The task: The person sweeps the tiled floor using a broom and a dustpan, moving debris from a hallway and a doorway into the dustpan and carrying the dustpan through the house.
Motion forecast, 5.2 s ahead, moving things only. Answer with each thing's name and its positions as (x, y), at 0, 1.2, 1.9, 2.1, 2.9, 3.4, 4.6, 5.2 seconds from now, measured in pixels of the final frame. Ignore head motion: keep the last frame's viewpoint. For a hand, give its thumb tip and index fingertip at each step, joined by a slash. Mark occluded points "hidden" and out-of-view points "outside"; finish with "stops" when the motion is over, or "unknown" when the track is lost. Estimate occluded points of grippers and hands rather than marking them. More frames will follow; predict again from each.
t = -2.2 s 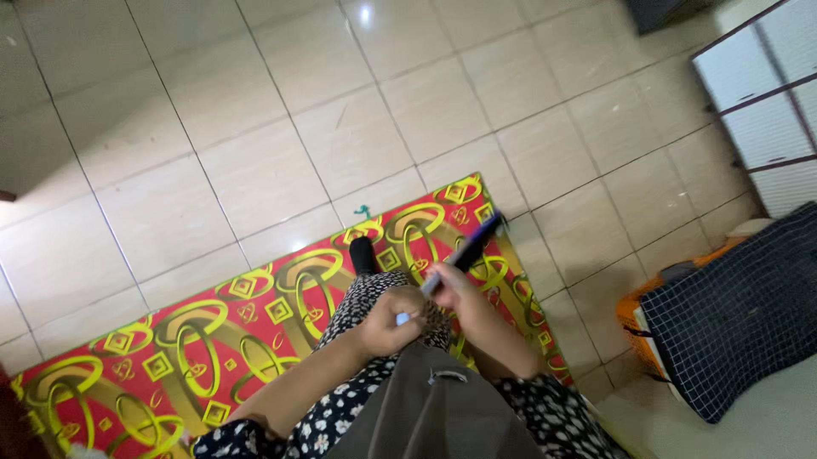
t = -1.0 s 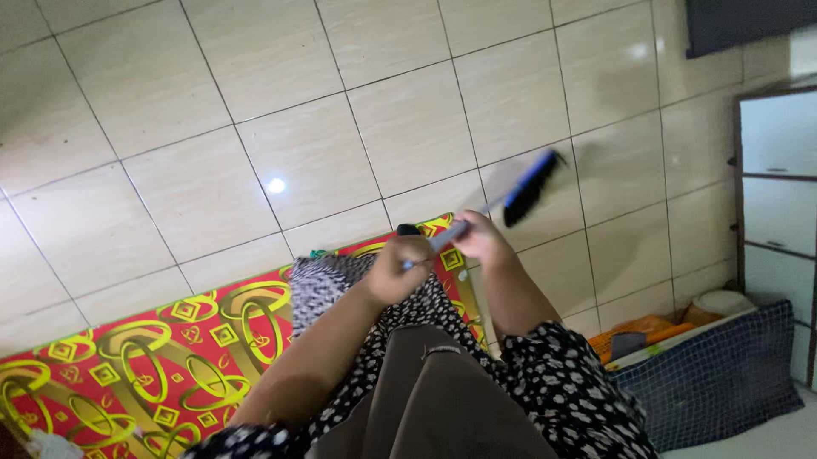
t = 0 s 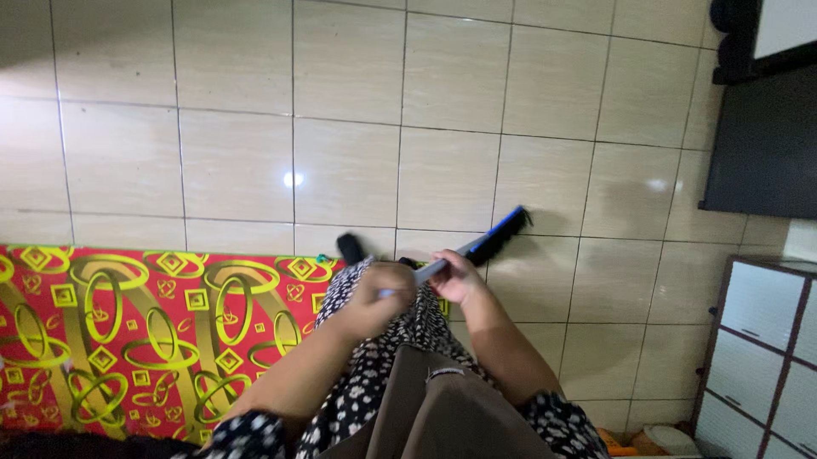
blue broom with black bristles: (462, 252) (539, 63) outside outside outside outside outside outside
left hand: (402, 301)/(391, 310) (477, 57)/(463, 72) (431, 6)/(426, 7) outside outside outside outside outside
right hand: (433, 250)/(436, 256) (496, 107)/(501, 110) (307, 75)/(317, 77) (345, 48)/(356, 59) (480, 4)/(486, 6) outside outside outside

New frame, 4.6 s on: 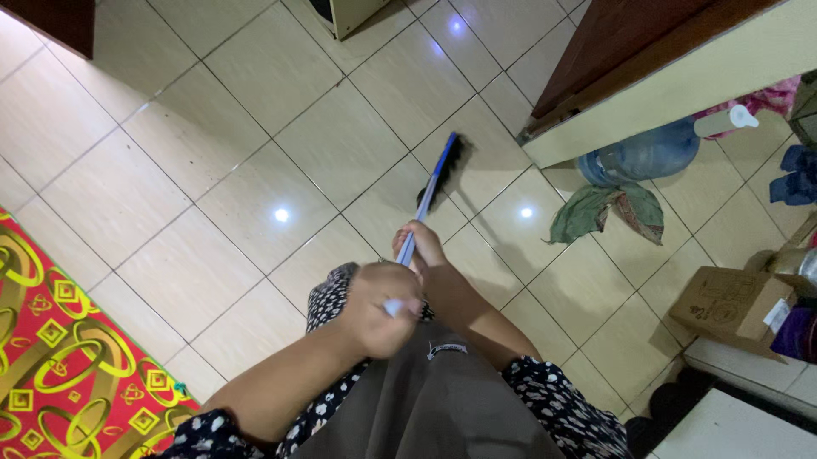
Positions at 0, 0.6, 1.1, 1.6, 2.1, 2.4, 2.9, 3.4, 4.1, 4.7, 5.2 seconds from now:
blue broom with black bristles: (420, 217) (445, 225) (299, 180) (407, 180) (391, 102) (287, 59) outside (445, 57) (213, 89) (111, 63) (129, 20)
left hand: (396, 282)/(394, 300) (398, 253)/(402, 258) (348, 230)/(336, 231) (379, 232)/(376, 227) (354, 130)/(342, 130) (228, 79)/(220, 87) (143, 0)/outside (405, 56)/(401, 47) (253, 75)/(239, 75) (51, 94)/(42, 106) outside/(27, 1)
right hand: (406, 226)/(410, 231) (433, 236)/(433, 241) (295, 197)/(302, 204) (403, 208)/(406, 213) (394, 139)/(397, 139) (296, 113)/(299, 116) (153, 45)/(164, 49) (437, 106)/(440, 108) (242, 149)/(246, 148) (175, 114)/(180, 123) (186, 88)/(188, 87)

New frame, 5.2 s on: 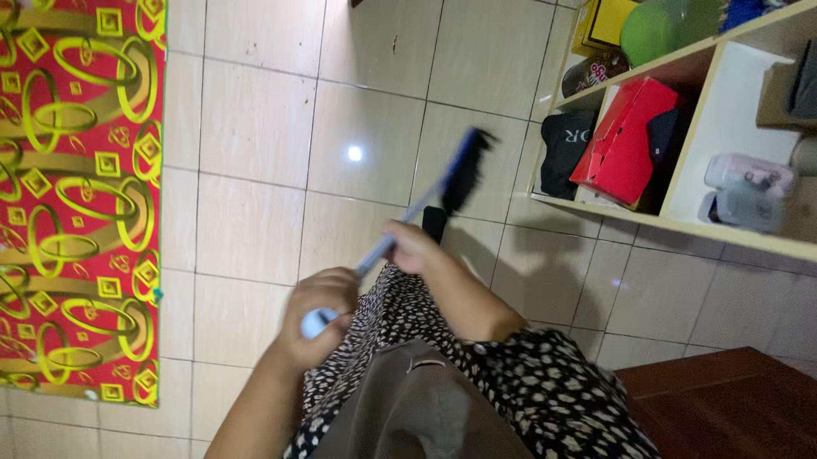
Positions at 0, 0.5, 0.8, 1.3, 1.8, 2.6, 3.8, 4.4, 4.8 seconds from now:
blue broom with black bristles: (402, 224) (408, 102) (498, 101) outside outside outside outside outside outside
left hand: (354, 321)/(347, 318) (419, 232)/(390, 217) (460, 128)/(457, 128) outside outside outside outside outside outside
right hand: (385, 229)/(388, 230) (373, 143)/(377, 159) (466, 132)/(470, 138) (417, 10)/(419, 12) (377, 20)/(377, 26) outside outside outside outside

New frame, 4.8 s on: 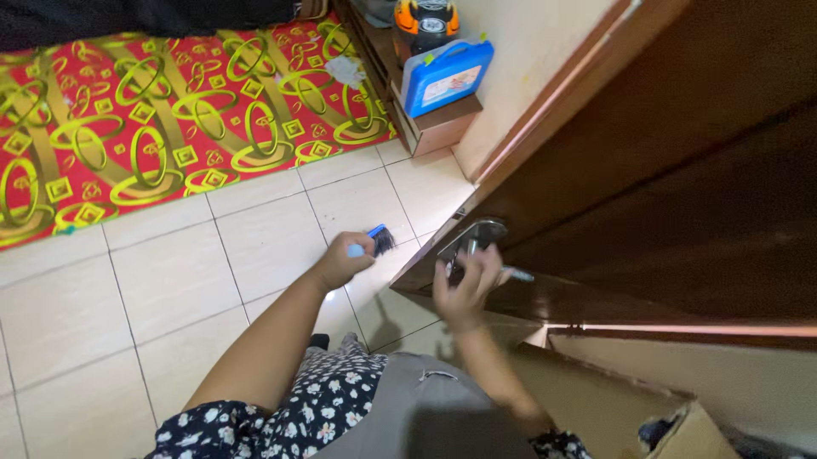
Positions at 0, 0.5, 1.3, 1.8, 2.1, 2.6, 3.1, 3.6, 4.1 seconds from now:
blue broom with black bristles: (370, 244) (367, 269) (173, 340) (164, 299) (289, 268) (142, 338) (176, 336) (290, 304) outside
brown wooden door with silver lever handle: (645, 210) (575, 263) stops
left hand: (373, 261)/(366, 260) (403, 337)/(393, 335) (156, 424)/(161, 417) outside (77, 418)/(92, 408) (38, 446)/(56, 437) outside (40, 445)/(71, 431) outside
right hand: (441, 266)/(457, 257) (382, 274)/(371, 287) (218, 349)/(218, 351) (181, 310)/(185, 309) (298, 286)/(303, 282) (191, 360)/(201, 349) (212, 360)/(214, 356) (309, 337)/(321, 320) outside

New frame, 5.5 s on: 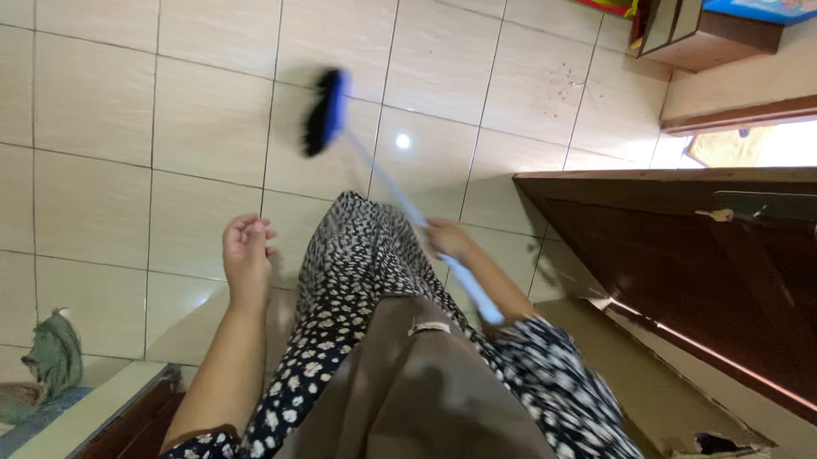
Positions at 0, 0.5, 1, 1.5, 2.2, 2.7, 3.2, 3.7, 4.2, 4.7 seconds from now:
blue broom with black bristles: (398, 198) (517, 232) (446, 256) (516, 208) (158, 142) (441, 116) outside (517, 38) outside outside
left hand: (259, 225)/(255, 216) (311, 267)/(305, 254) (311, 271)/(304, 261) (265, 258)/(260, 248) (38, 230)/(43, 229) (128, 26)/(137, 25) outside outside outside outside
right hand: (422, 229)/(416, 228) (530, 276)/(530, 253) (482, 286)/(474, 281) (529, 238)/(531, 223) (191, 162)/(197, 156) (439, 145)/(447, 143) outside (517, 79)/(517, 82) (571, 29)/(572, 34) (566, 7)/(562, 20)

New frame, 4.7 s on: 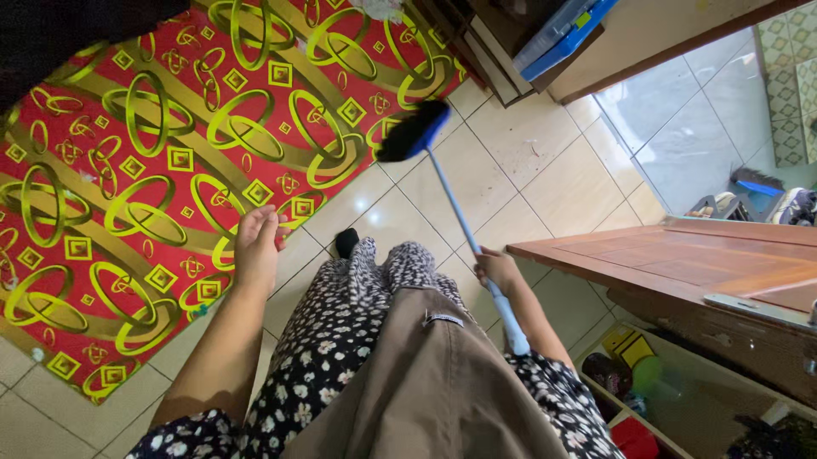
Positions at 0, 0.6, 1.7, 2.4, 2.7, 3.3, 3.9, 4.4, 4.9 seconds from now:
blue broom with black bristles: (462, 222) (404, 169) (581, 139) (643, 146) (599, 158) (519, 151) (624, 126) (587, 127) (633, 176)
left hand: (275, 213)/(275, 207) (338, 139)/(339, 134) (498, 71)/(494, 72) outside (618, 17)/(615, 22) (624, 19)/(617, 27) outside outside/(646, 4) (666, 46)/(658, 54)
right hand: (474, 255)/(473, 246) (432, 215)/(432, 204) (587, 165)/(580, 165) (630, 157)/(623, 159) (570, 178)/(560, 175) (505, 153)/(502, 152) (591, 134)/(588, 130) (563, 131)/(561, 131) (610, 190)/(609, 186)

